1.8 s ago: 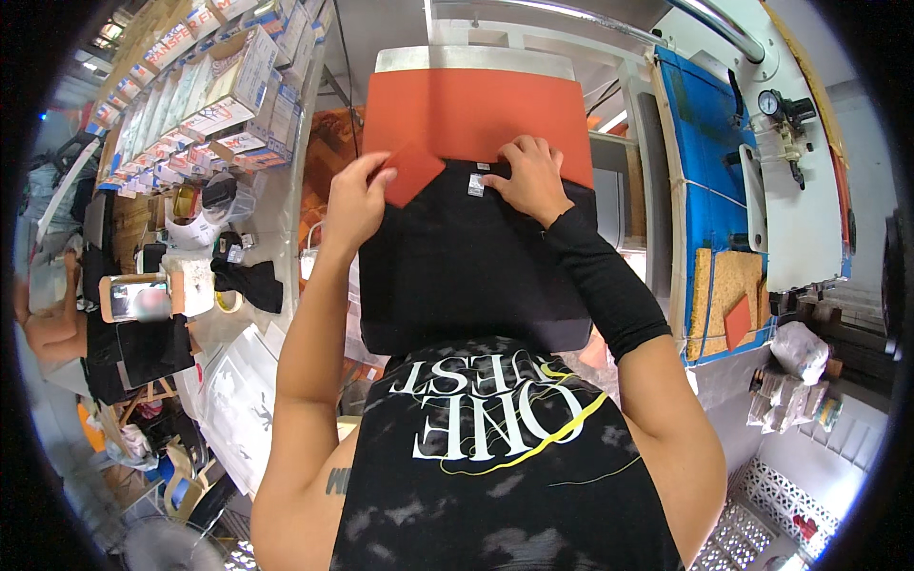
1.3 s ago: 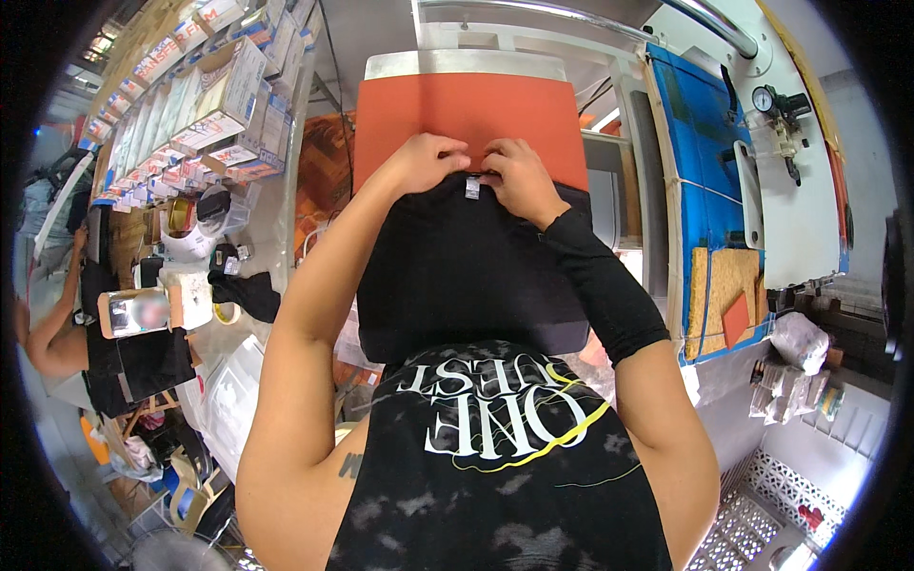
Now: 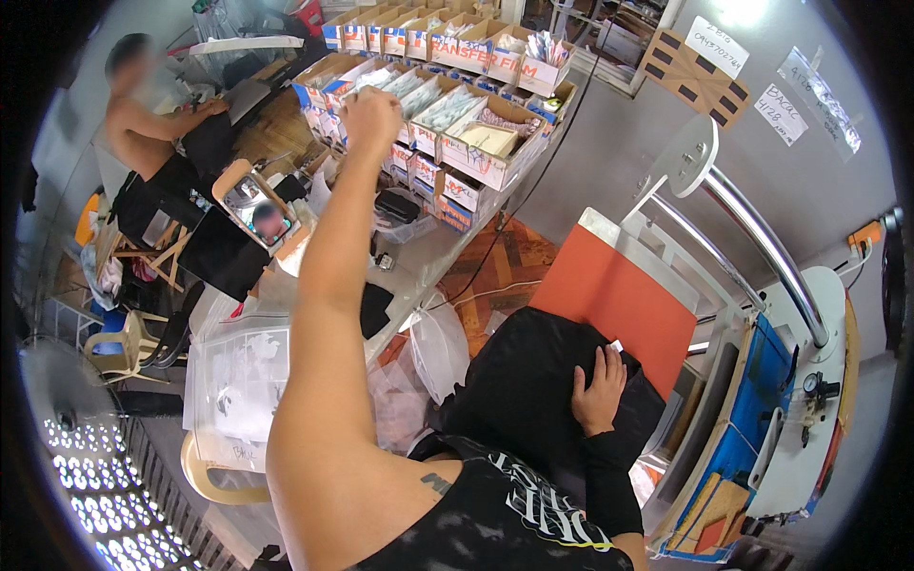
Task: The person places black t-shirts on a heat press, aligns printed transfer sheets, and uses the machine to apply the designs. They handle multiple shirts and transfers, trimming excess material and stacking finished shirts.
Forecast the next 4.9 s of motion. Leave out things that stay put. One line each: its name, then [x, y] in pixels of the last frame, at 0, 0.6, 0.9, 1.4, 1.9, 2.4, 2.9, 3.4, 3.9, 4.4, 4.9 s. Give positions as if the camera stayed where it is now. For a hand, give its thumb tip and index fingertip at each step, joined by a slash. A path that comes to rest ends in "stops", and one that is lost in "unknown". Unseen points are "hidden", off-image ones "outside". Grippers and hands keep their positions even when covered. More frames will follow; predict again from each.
small neck label transfer: hidden hidden hidden hidden hidden hidden hidden hidden hidden [367, 87] [552, 345]
left hand: [391, 105]/[393, 103] [388, 93]/[387, 91] [384, 92]/[387, 92] [387, 80]/[388, 78] [378, 84]/[376, 78] [381, 84]/[369, 79] [369, 87]/[371, 75] [370, 88]/[371, 88] [369, 93]/[360, 84] [374, 89]/[361, 88] [541, 355]/[559, 351]

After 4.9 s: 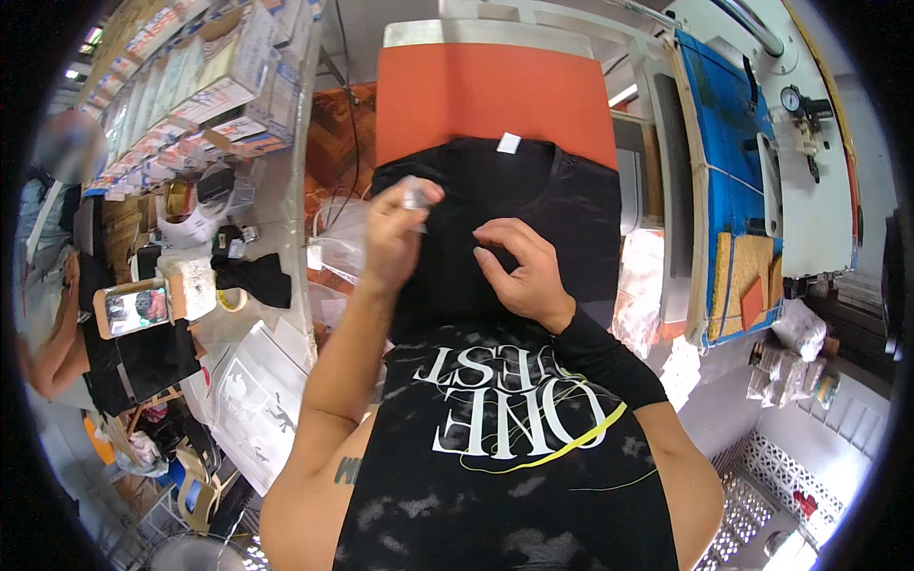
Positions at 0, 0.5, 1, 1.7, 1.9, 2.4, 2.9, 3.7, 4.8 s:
small neck label transfer: [414, 197] [508, 171] [503, 172] [506, 170] [503, 170] [503, 170] [503, 170] hidden hidden
blue and white heat press head: [764, 178] [764, 178] [764, 178] [764, 178] [764, 178] [760, 187] [759, 189] [650, 281] [578, 254]
left hand: [411, 215]/[430, 195] [488, 208]/[493, 184] [485, 217]/[494, 189] [482, 183]/[492, 172] [469, 180]/[475, 172] [478, 199]/[482, 186] [478, 195]/[482, 181] [353, 300]/[349, 290] [412, 351]/[408, 349]
right hand: [481, 255]/[483, 235] [513, 166]/[519, 166] [513, 208]/[516, 180] [540, 189]/[537, 169] [748, 216]/[752, 210] [784, 266]/[788, 272] [783, 255]/[786, 263] [630, 282]/[756, 269] [532, 308]/[551, 293]

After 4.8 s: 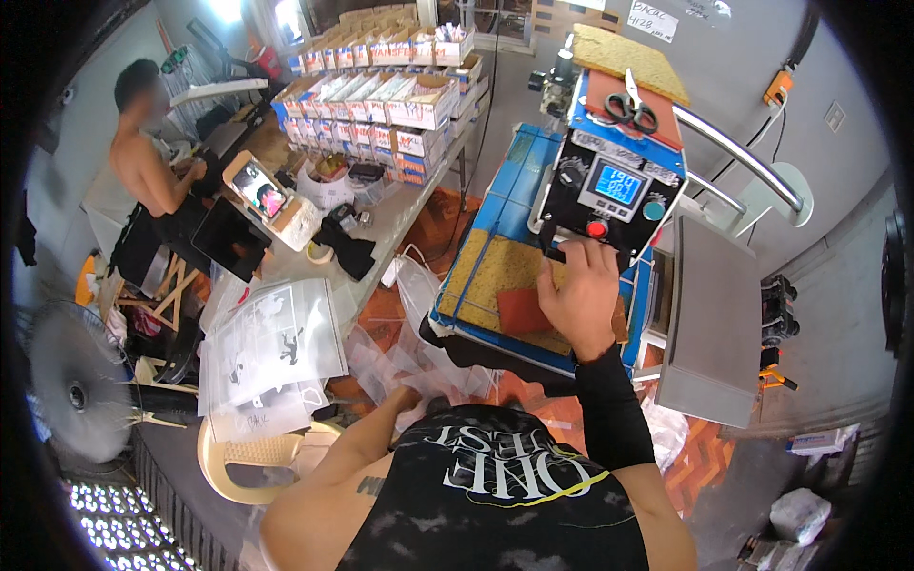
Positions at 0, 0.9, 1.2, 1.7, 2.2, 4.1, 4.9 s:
blue and white heat press head: [578, 207] [584, 212] [589, 203] [542, 193] [533, 180] [593, 179] [592, 171]
left hand: [417, 403]/[415, 402] [425, 415]/[420, 415] [417, 404]/[413, 401] [425, 384]/[419, 389] [416, 374]/[411, 376] [430, 369]/[422, 370] [424, 376]/[417, 375]
right hand: [550, 263]/[563, 248] [538, 261]/[559, 252] [541, 260]/[561, 258] [543, 259]/[573, 268] [551, 255]/[578, 270] [546, 250]/[557, 264] [544, 249]/[557, 259]

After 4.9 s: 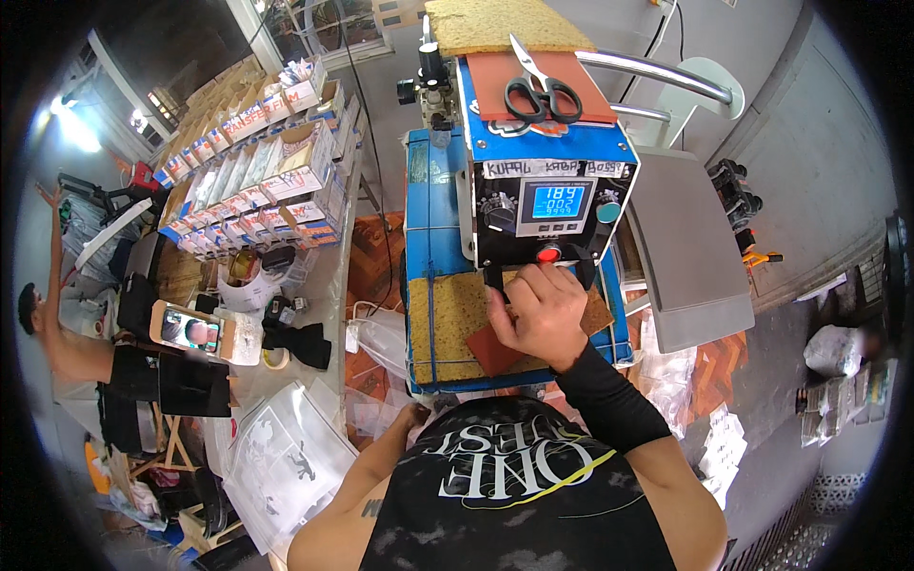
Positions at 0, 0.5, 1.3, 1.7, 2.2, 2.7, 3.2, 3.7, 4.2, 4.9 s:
black t-shirt: [440, 341] [440, 341] [440, 341] [440, 341] [440, 341] [440, 341] [499, 320] [501, 298] [491, 275] [497, 292]
small red rubber pad: hidden hidden hidden hidden hidden [698, 246] [716, 255] stops
blue and white heat press head: [526, 217] [528, 219] [529, 234] [565, 219] [694, 209] [722, 216] [712, 192] stops
left hand: [431, 413]/[424, 416] [420, 412]/[420, 417] [393, 331]/[396, 334] [402, 236]/[402, 231] [478, 233]/[470, 227] [630, 212]/[634, 211] [401, 266]/[400, 260] [277, 225]/[278, 226] [363, 145]/[360, 148] [393, 321]/[407, 329]
right hand: [495, 290]/[514, 297] [489, 289]/[512, 290] [492, 300]/[520, 311] [580, 295]/[607, 305] [730, 246]/[732, 266] [749, 254]/[757, 256] [580, 240]/[586, 222] [712, 203]/[712, 193] [602, 132]/[601, 135] [603, 300]/[591, 305]

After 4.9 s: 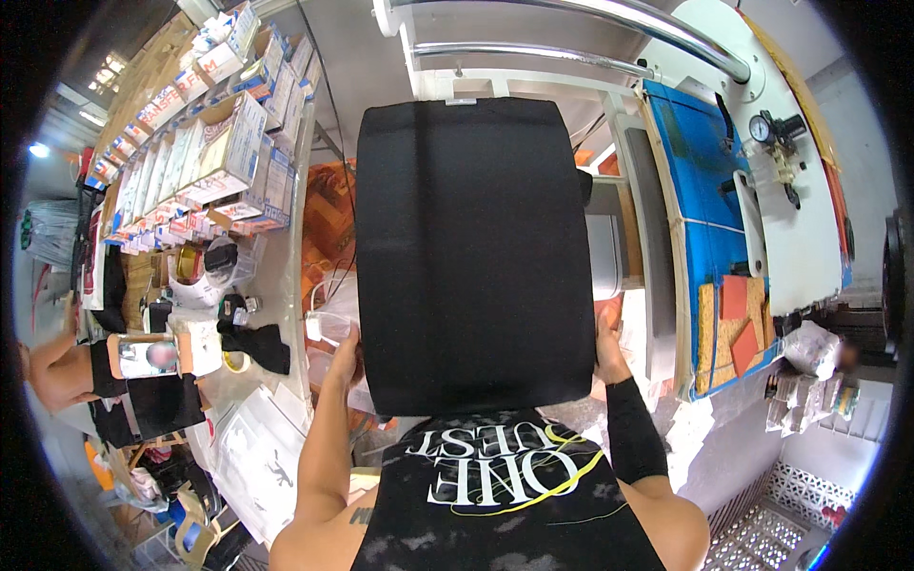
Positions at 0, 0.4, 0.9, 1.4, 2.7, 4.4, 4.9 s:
black t-shirt: [474, 257] [473, 258] [465, 265] [480, 279] [475, 254] [473, 267] [473, 267]
large map-print transfer sheet: [257, 457] [257, 457] [257, 457] [257, 457] [257, 457] [249, 520] [223, 505]
left hand: [355, 318]/[372, 321] [322, 384]/[328, 386] [345, 383]/[349, 374] [321, 380]/[325, 376] [310, 174]/[322, 171] [327, 465]/[308, 447] [220, 518]/[218, 513]
right hand: [594, 306]/[580, 305] [635, 344]/[620, 331] [624, 342]/[612, 338] [621, 348]/[612, 346] [610, 160]/[602, 159] [845, 190]/[847, 199] unknown

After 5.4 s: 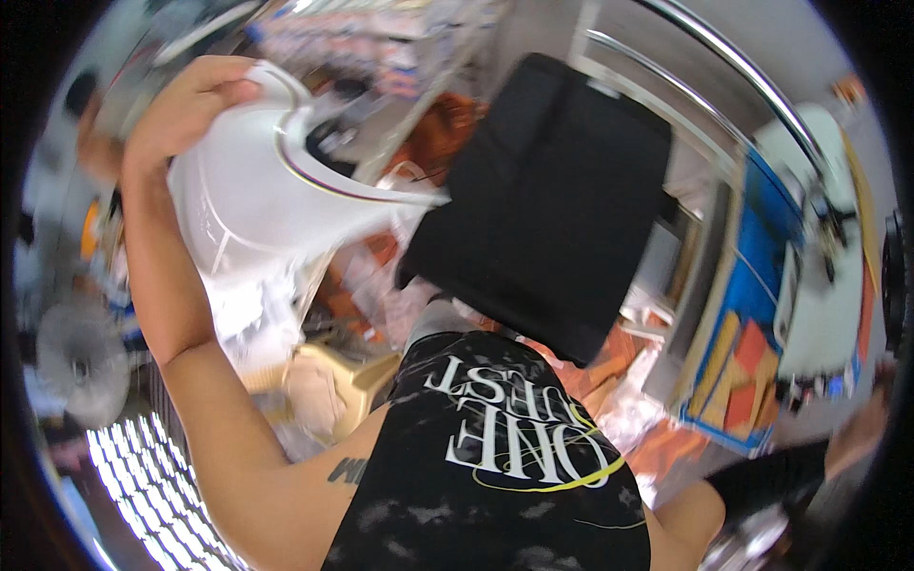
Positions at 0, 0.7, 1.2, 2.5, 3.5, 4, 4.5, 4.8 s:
black-handled scissors: hidden [548, 348] [545, 326] [576, 279] [575, 360] [530, 340] [531, 337] [548, 317]
large map-print transfer sheet: [271, 186] [540, 167] [537, 194] [520, 215] [543, 186] [543, 184] [542, 186] [542, 193]
left hand: [261, 94]/[266, 93] [536, 225]/[550, 189] [542, 281]/[558, 250] [545, 289]/[558, 287] [521, 240]/[545, 223] [538, 294]/[563, 268] [544, 287]/[556, 283] [541, 294]/[554, 293]

